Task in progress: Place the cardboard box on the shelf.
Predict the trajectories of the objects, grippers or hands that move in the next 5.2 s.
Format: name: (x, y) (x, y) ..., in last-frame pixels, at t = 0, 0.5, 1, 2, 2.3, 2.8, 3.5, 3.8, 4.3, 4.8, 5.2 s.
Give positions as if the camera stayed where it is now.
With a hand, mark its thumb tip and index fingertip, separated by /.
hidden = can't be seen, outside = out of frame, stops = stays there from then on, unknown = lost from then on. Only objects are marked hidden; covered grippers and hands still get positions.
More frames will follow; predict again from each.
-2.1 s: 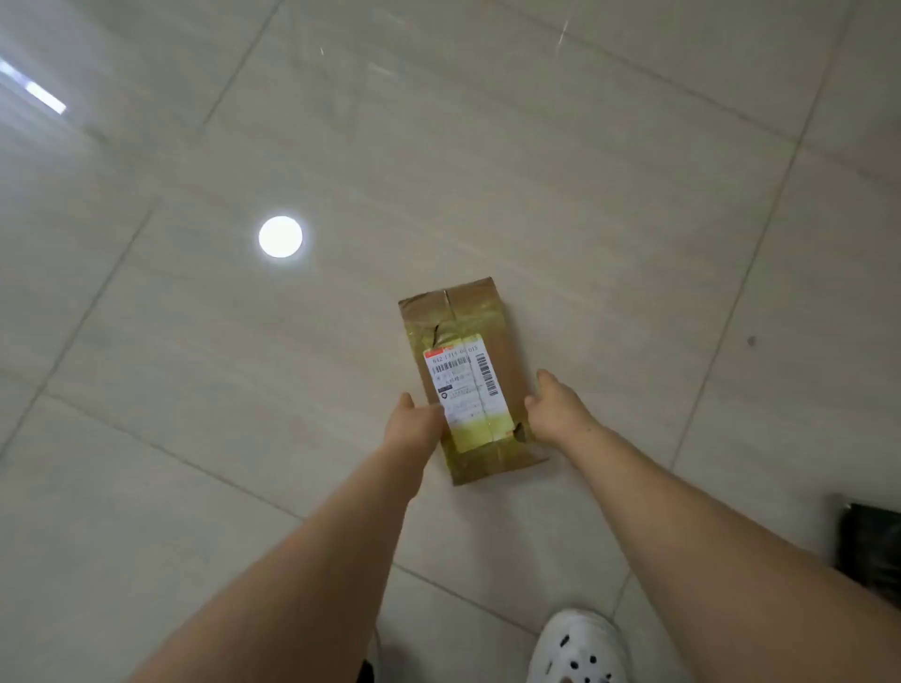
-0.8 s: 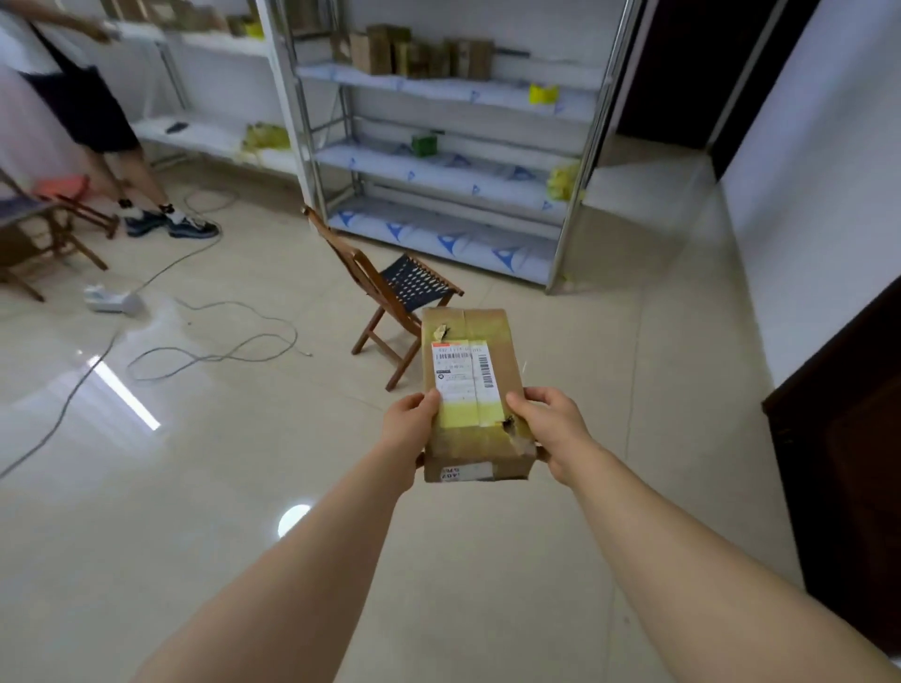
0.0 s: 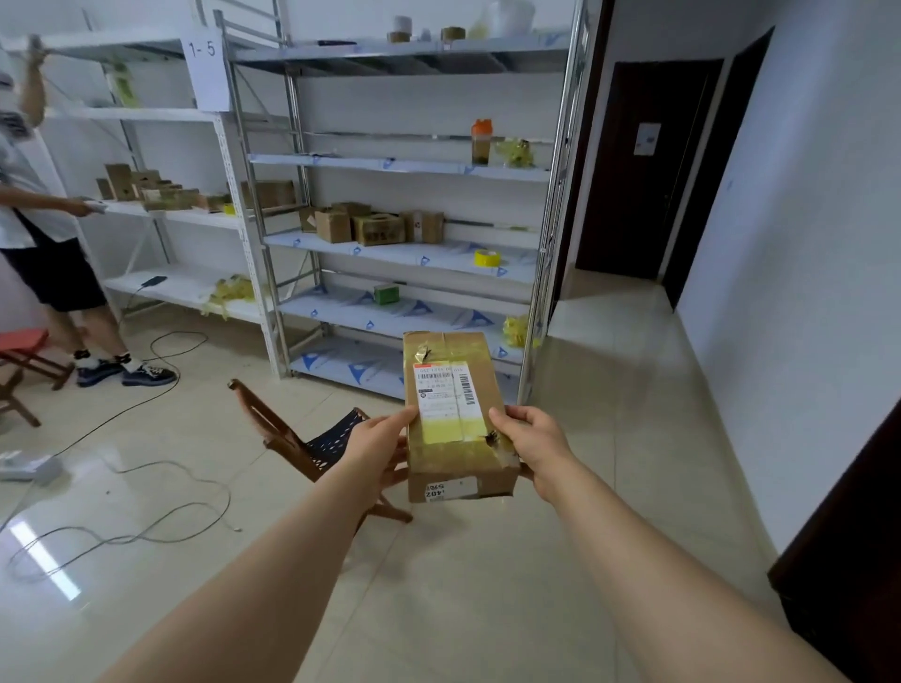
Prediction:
flat cardboard box with yellow-white label: (456, 415) (461, 336) (464, 291) (407, 241) (382, 235) (331, 224) (285, 223) (283, 223) (290, 220) (285, 213) (284, 216)
left hand: (420, 411)/(416, 424) (435, 329)/(434, 343) (445, 286)/(444, 297) (395, 239)/(395, 248) (371, 233)/(372, 240) (322, 221)/(322, 230) (274, 221)/(273, 225) (272, 222)/(274, 226) (282, 225)/(282, 228) (269, 215)/(272, 219) (276, 206)/(274, 216)
right hand: (488, 409)/(495, 408) (480, 330)/(485, 333) (478, 288)/(483, 289) (418, 237)/(420, 239) (391, 232)/(394, 234) (340, 220)/(340, 223) (296, 224)/(297, 223) (292, 223)/(295, 223) (295, 216)/(301, 216) (288, 216)/(292, 209) (291, 229)/(285, 217)

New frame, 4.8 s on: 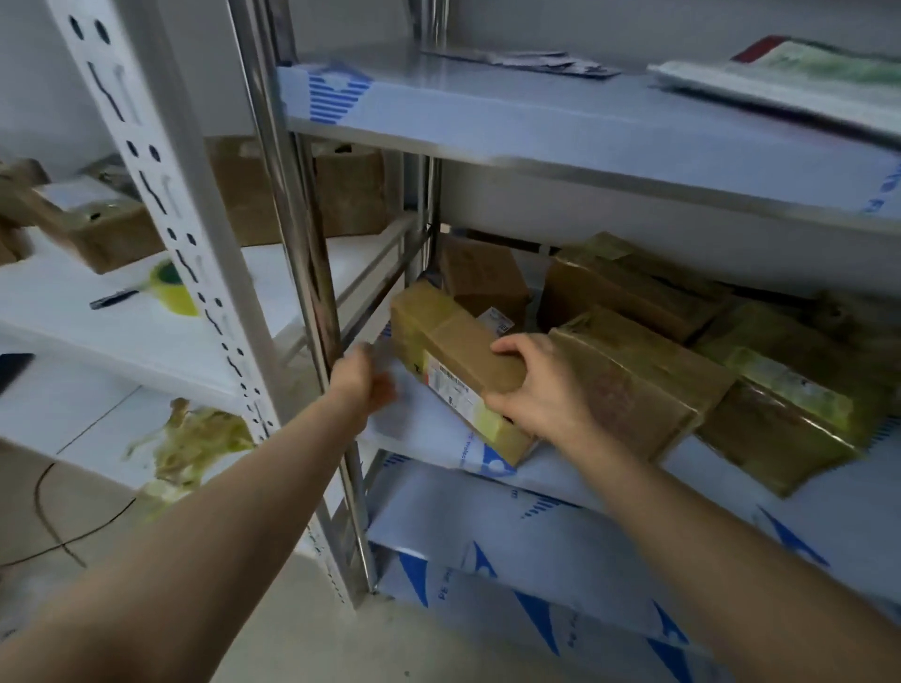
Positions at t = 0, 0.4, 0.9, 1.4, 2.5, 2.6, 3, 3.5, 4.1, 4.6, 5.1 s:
flat cardboard box with yellow-white label: (462, 369) (465, 386) (468, 385) (472, 380) (456, 412) (457, 409) (464, 413) (447, 424) (463, 424) (430, 431) (457, 416)
left hand: (369, 346)/(384, 363) (424, 339)/(396, 355) (422, 398)/(398, 336) (397, 417)/(432, 322) (355, 445)/(341, 364) (356, 447)/(344, 368) (360, 443)/(361, 371) (401, 450)/(356, 393) (350, 462)/(355, 396) (342, 478)/(361, 459) (438, 463)/(443, 500)
right hand: (485, 392)/(491, 342) (507, 455)/(495, 424) (544, 424)/(538, 422) (561, 386)/(525, 410) (553, 414)/(555, 398) (553, 424)/(555, 399) (555, 433)/(559, 403) (529, 429)/(525, 390) (547, 479)/(551, 418) (525, 411)/(535, 372) (490, 476)/(507, 414)

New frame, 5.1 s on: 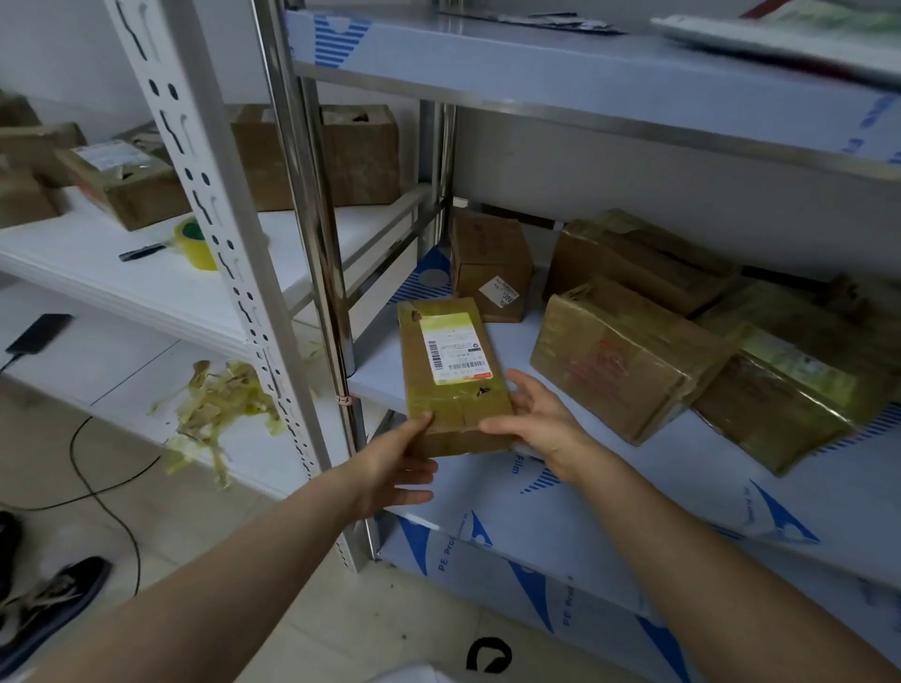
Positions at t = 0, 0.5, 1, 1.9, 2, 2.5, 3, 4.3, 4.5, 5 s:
flat cardboard box with yellow-white label: (453, 373) (470, 361) (464, 351) (461, 352) (460, 352) (459, 352) (462, 353) (494, 373) stops
left hand: (431, 414)/(436, 453) (489, 453)/(488, 352) (503, 434)/(498, 357) (502, 432)/(498, 355) (502, 433)/(498, 357) (503, 432)/(498, 355) (503, 432)/(497, 356) (435, 358)/(413, 346) (438, 361)/(414, 346) (445, 337)/(434, 317)
right hand: (481, 430)/(503, 376) (547, 404)/(529, 361) (523, 391)/(510, 353) (518, 383)/(516, 348) (517, 386)/(516, 349) (516, 388)/(514, 346) (528, 393)/(520, 354) (482, 414)/(507, 356) (481, 414)/(505, 357) (481, 396)/(501, 340)

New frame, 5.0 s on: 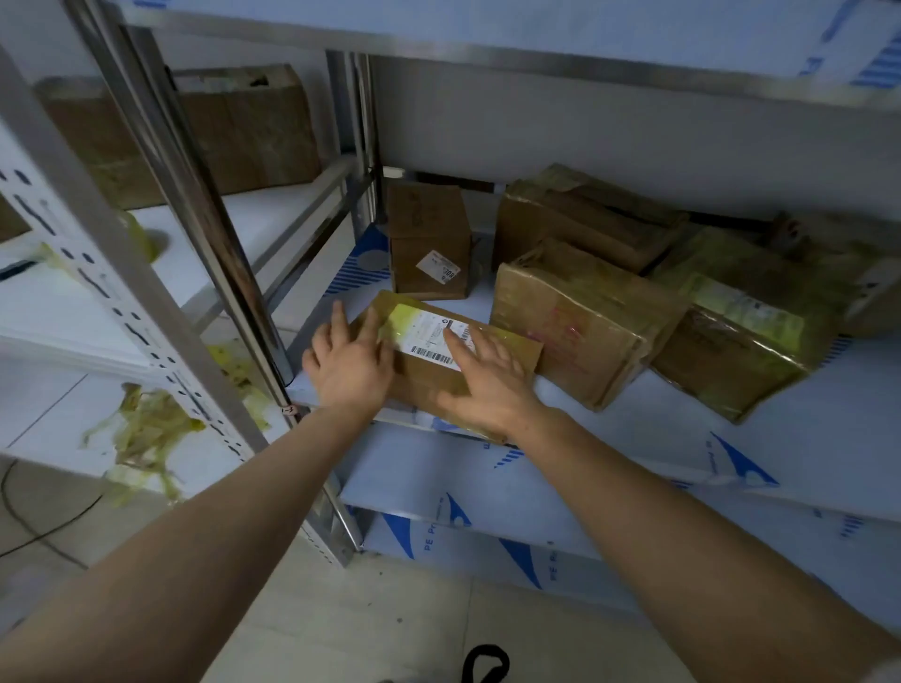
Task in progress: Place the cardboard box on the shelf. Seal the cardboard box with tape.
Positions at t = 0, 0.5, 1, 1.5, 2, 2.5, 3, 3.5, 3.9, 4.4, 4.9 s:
taped cardboard box with blue-white label and red print: (587, 323) (580, 318) (583, 282) (568, 317) (549, 320) (544, 286) (548, 278) (611, 208) (603, 163) (532, 162) (478, 159)
left hand: (386, 329)/(372, 308) (442, 365)/(434, 331) (515, 239)/(472, 242) (491, 299)/(496, 271) (486, 266)/(506, 276) (481, 296)/(482, 275) (478, 264)/(482, 260) (459, 251)/(472, 267) (459, 250)/(465, 269) (443, 255)/(449, 280) (445, 245)/(448, 266)
right hand: (433, 389)/(449, 324) (588, 348)/(624, 284) (618, 349)/(637, 284) (657, 332)/(672, 308) (637, 360)/(655, 334) (612, 339)/(624, 313) (603, 340)/(617, 320) (685, 211)/(652, 235) (644, 150)/(634, 186) (592, 134)/(592, 165) (522, 235)/(519, 227)

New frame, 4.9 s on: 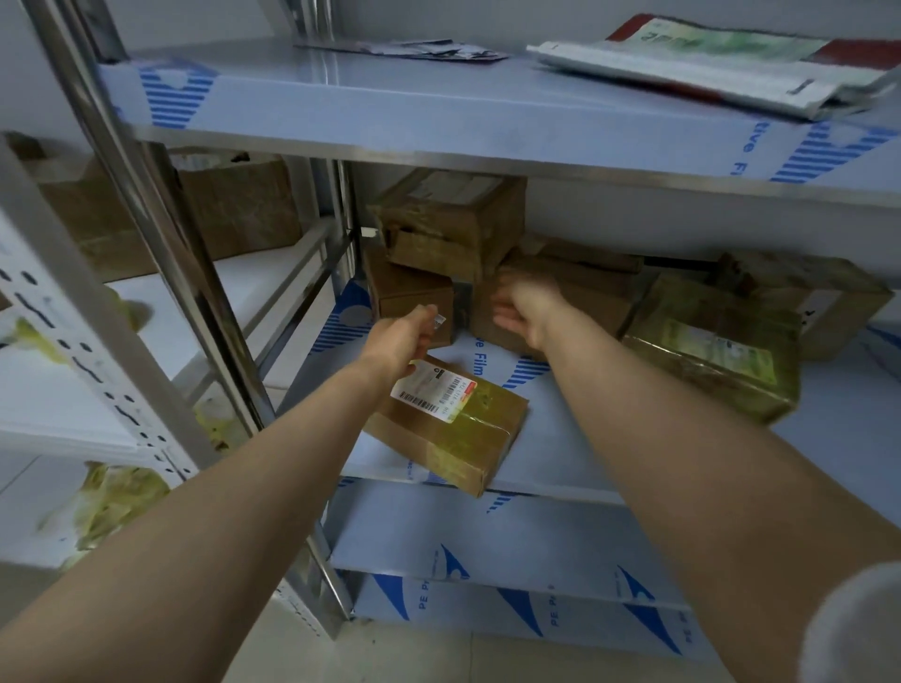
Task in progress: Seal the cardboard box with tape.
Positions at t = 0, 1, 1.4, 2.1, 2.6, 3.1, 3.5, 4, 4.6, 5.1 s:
yellow tape roll: hidden outside outside outside outside outside outside outside outside (803, 593)
left hand: (433, 306)/(436, 323) outside outside outside outside outside outside outside (832, 538)/(825, 537) (753, 573)/(724, 510)
right hand: (503, 290)/(499, 282) outside outside outside outside outside outside outside/(893, 478) (832, 557)/(809, 549) (771, 599)/(732, 532)

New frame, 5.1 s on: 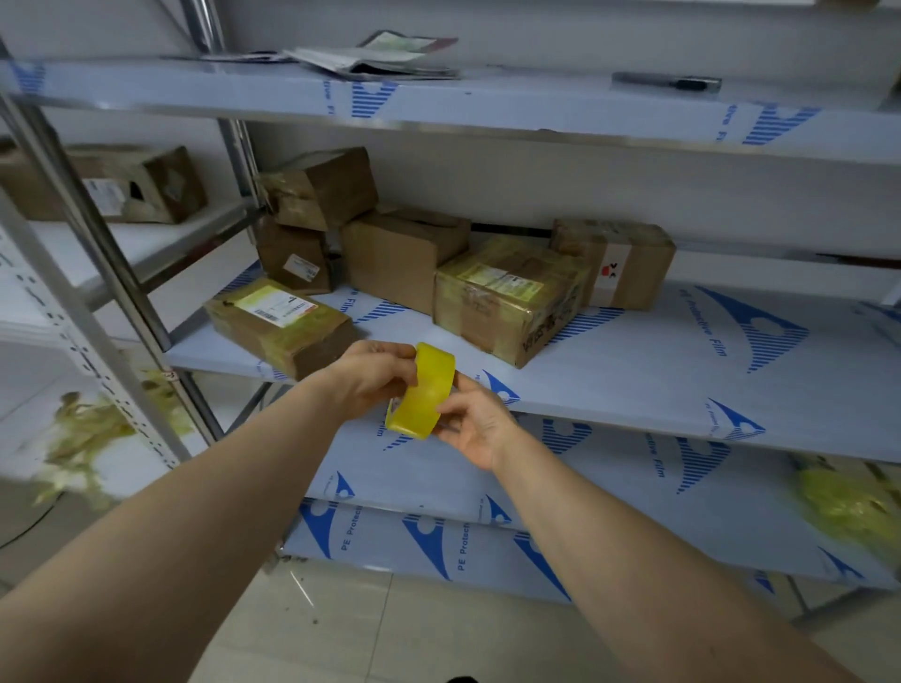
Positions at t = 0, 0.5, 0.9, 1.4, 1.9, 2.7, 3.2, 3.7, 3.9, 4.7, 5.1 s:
yellow tape roll: (421, 390) (381, 378) (366, 366) (390, 352) (437, 350) (440, 382) (416, 391) (354, 394) (328, 399) (348, 389) (375, 420)
left hand: (413, 390)/(421, 362) (373, 391)/(393, 348) (367, 347)/(375, 321) (394, 320)/(391, 315) (420, 309)/(423, 302) (434, 336)/(441, 337) (410, 343)/(434, 345) (370, 357)/(376, 353) (360, 353)/(363, 349) (382, 335)/(397, 330) (381, 350)/(381, 332)
right hand: (432, 414)/(422, 375) (399, 392)/(402, 367) (376, 391)/(391, 349) (391, 358)/(406, 331) (435, 354)/(445, 328) (467, 347)/(471, 349) (455, 348)/(459, 355) (399, 356)/(389, 351) (386, 362)/(373, 356) (417, 358)/(388, 377) (397, 362)/(397, 399)

